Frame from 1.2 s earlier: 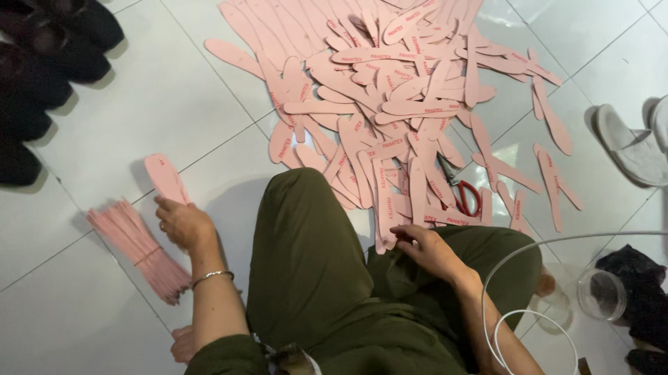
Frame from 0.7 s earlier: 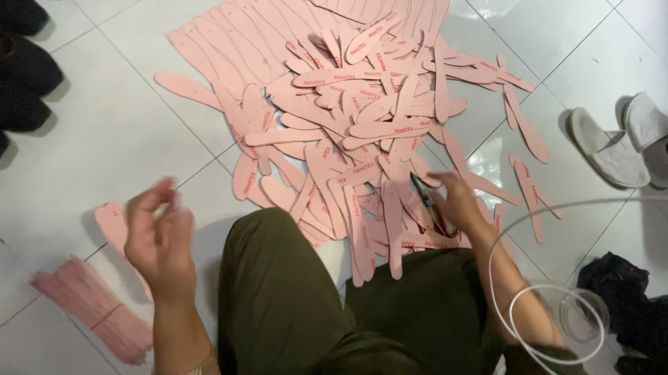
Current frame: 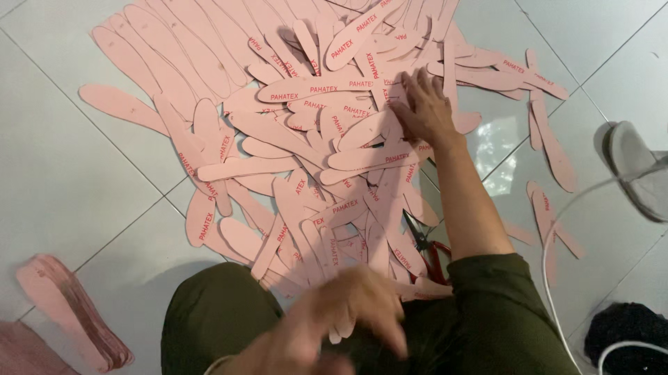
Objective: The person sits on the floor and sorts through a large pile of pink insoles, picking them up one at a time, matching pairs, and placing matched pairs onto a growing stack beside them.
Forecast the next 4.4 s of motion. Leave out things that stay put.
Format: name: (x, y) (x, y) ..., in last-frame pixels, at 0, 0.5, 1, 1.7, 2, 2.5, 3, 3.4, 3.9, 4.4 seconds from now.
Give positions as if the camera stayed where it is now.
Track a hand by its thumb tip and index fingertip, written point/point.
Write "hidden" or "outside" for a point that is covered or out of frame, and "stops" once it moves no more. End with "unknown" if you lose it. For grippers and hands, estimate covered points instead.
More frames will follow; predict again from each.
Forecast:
pink insole: (450, 73) (450, 73) (451, 155) (429, 287) (415, 314) (390, 343) (311, 321) (252, 297) (254, 286) (246, 277)
bunch of pink insoles: (378, 250) (378, 250) (378, 250) (378, 250) (378, 250) (378, 250) (378, 250) (384, 245) (387, 239) (453, 260)
left hand: (384, 359)/(389, 303) (330, 228)/(307, 167) (329, 225)/(307, 166) (316, 247)/(309, 208) (298, 278)/(256, 244) (304, 372)/(255, 350) (319, 338)/(329, 340) (271, 300)/(275, 282) (270, 292)/(275, 278) (268, 287)/(269, 272)
right hand: (393, 103)/(406, 68) (420, 142)/(418, 130) (452, 82)/(461, 61) (467, 246)/(475, 232) (463, 299)/(459, 289) outside/(434, 373) (338, 340)/(376, 288) (332, 335)/(390, 288) (340, 329)/(363, 294) (423, 370)/(437, 328)

